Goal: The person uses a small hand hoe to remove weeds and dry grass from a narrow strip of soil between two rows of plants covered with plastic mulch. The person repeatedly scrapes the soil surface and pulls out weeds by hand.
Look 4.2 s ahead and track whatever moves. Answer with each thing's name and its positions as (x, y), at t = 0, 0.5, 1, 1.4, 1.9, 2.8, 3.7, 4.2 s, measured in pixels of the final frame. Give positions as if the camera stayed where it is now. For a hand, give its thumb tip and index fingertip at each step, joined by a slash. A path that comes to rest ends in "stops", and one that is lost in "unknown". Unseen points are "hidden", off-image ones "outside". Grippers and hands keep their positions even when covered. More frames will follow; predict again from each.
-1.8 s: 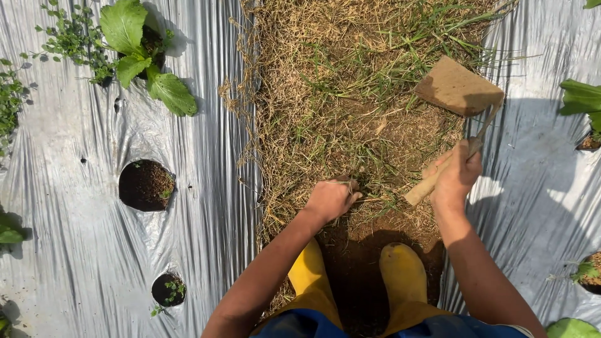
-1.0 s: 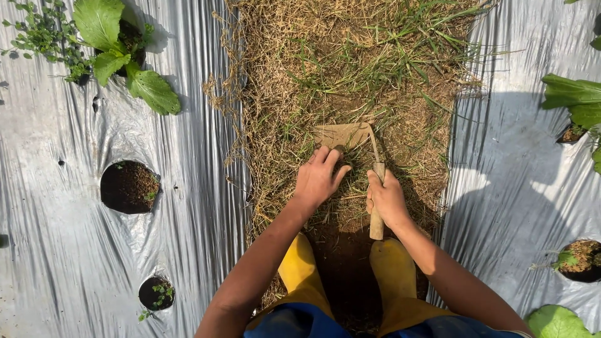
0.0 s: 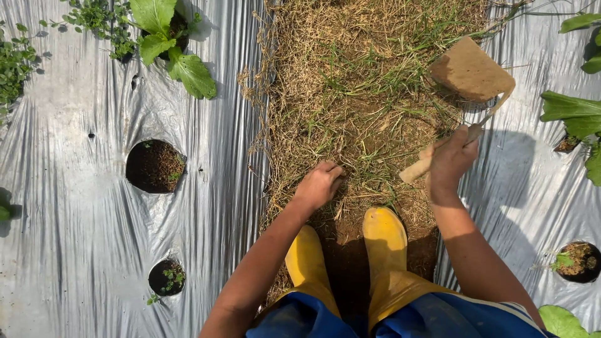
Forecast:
small hand hoe with wooden handle: (477, 83) (446, 93) (418, 114) (389, 131) (381, 140) (387, 154) (455, 114) (446, 110)
left hand: (337, 181)/(339, 179) (340, 182)/(345, 180) (337, 178)/(352, 161) (334, 185)/(346, 178) (325, 188)/(342, 183) (332, 193)/(349, 186) (336, 194)/(346, 191) (337, 195)/(353, 194)
right hand: (463, 126)/(454, 134) (433, 133)/(424, 138) (427, 142)/(418, 148) (400, 161)/(394, 169) (394, 165)/(386, 184) (398, 185)/(392, 191) (449, 156)/(438, 164) (439, 152)/(430, 158)

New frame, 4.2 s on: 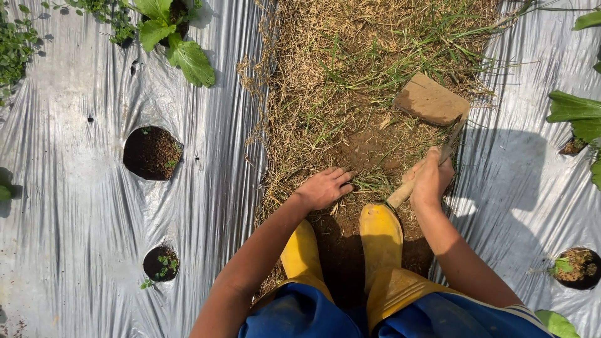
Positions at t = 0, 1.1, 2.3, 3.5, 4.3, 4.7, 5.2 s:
small hand hoe with wooden handle: (441, 107) (436, 124) (352, 136) (325, 160) (375, 124) (365, 153) (368, 169)
clump of weeds and dry grass: (368, 182) (368, 182) (368, 182) (368, 182) (368, 182) (368, 182) (361, 199)
left hand: (329, 189)/(345, 189) (324, 189)/(339, 188) (328, 198)/(332, 193) (311, 193)/(313, 188) (327, 208)/(333, 197) (326, 206)/(330, 204) (332, 201)/(363, 198)
right hand: (432, 150)/(424, 156) (427, 165)/(421, 172) (368, 166)/(366, 175) (341, 192)/(341, 202) (387, 158)/(382, 171) (383, 186)/(380, 198) (387, 204)/(386, 215)

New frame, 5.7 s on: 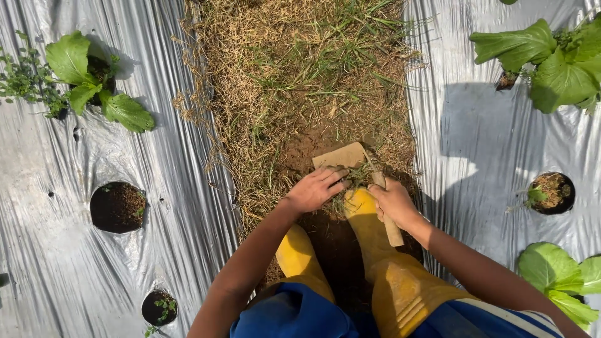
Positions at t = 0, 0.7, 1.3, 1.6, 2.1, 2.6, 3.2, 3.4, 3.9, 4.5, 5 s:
small hand hoe with wooden handle: (352, 157) (391, 115) (358, 165) (382, 129) (384, 129) (384, 156) (377, 161) (398, 128) (393, 122) (347, 167) (346, 154)
clump of weeds and dry grass: (351, 178) (342, 186) (344, 193) (340, 198) (346, 198) (371, 193) (372, 187) (360, 189) (313, 187) (291, 192) (285, 199)
left hand: (327, 188)/(345, 184) (323, 199)/(338, 198) (320, 203)/(337, 201) (317, 204)/(337, 204) (328, 208)/(344, 203) (346, 206)/(356, 205) (355, 208)/(369, 199) (351, 204)/(357, 201) (325, 202)/(329, 200) (311, 200)/(311, 200) (309, 203)/(308, 202)
right hand: (374, 187)/(373, 193) (398, 156)/(397, 165) (382, 195)/(382, 205) (399, 167)/(397, 171) (403, 169)/(402, 175) (414, 191)/(414, 194) (410, 188)/(412, 187) (423, 169)/(424, 173) (420, 163)/(420, 168) (377, 195)/(379, 200) (372, 186)/(373, 190)

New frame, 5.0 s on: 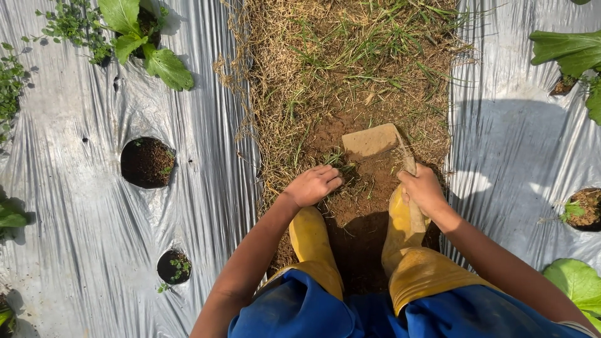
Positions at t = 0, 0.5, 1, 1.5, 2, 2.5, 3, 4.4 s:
small hand hoe with wooden handle: (381, 141) (382, 149) (399, 147) (389, 160) (384, 134) (356, 146) (333, 146) (298, 137)
clump of weeds and dry grass: (335, 165) (350, 164) (348, 178) (359, 179) (343, 175) (329, 176) (321, 172) (276, 178)
left hand: (336, 185)/(335, 184) (346, 182)/(361, 180) (347, 200)/(352, 197) (354, 200)/(362, 199) (346, 197)/(350, 196) (332, 196)/(338, 194) (331, 185)/(329, 183) (306, 188)/(302, 179)
right hand: (403, 176)/(404, 180) (407, 186)/(408, 192) (425, 184)/(423, 187) (417, 193)/(418, 197) (404, 173)/(403, 175) (379, 181)/(378, 184) (358, 183)/(360, 187) (331, 167)/(333, 173)

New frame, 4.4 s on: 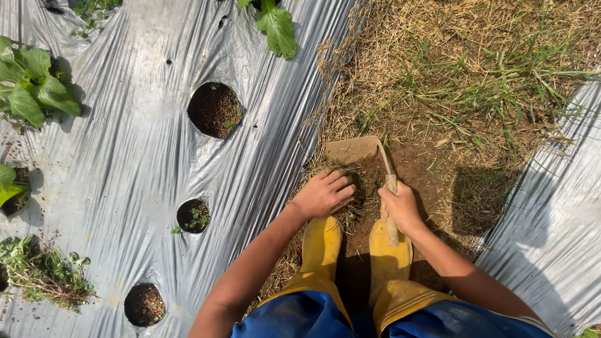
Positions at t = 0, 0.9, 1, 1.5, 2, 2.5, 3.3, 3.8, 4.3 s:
small hand hoe with wooden handle: (364, 148) (435, 86) (376, 126) (358, 128) (361, 134) (420, 105) (369, 153) (377, 125) (380, 125)
left hand: (353, 200)/(351, 190) (325, 191)/(330, 187) (326, 189)/(330, 187) (325, 191)/(330, 188) (333, 195)/(332, 192) (322, 171)/(324, 155) (331, 178)/(335, 174) (326, 185)/(334, 183) (329, 196)/(331, 196)
right hand: (383, 191)/(383, 198) (414, 135)/(412, 145) (383, 170)/(382, 178) (368, 173)/(369, 184) (371, 179)/(372, 187) (411, 153)/(410, 160) (379, 197)/(380, 205) (376, 172)/(376, 182) (377, 171)/(377, 179)

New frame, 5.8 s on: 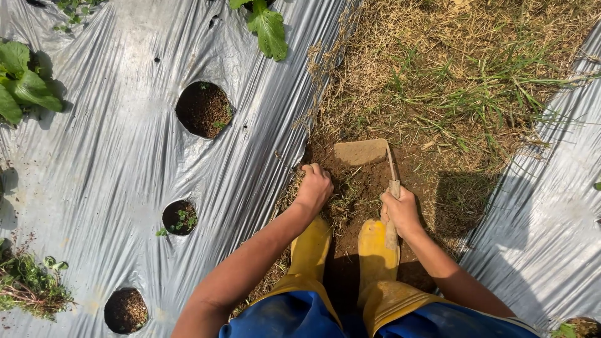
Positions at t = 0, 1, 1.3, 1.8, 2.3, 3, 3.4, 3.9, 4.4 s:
small hand hoe with wooden handle: (372, 152) (335, 148) (349, 117) (311, 144) (352, 126) (367, 125) (335, 144) (312, 145) (301, 155)
left hand: (321, 190)/(314, 180) (309, 212)/(317, 195) (310, 221)/(330, 198) (330, 239)/(330, 218) (320, 193)/(315, 170) (322, 202)/(311, 171) (323, 222)/(323, 208) (324, 219)/(321, 211) (324, 221)/(320, 214)
right hand: (385, 197)/(386, 201) (356, 187)/(360, 193) (373, 164)/(375, 171) (352, 172)/(355, 169) (374, 174)/(376, 178) (375, 173)/(378, 177) (364, 184)/(368, 189) (355, 175)/(363, 177) (348, 177)/(354, 181)

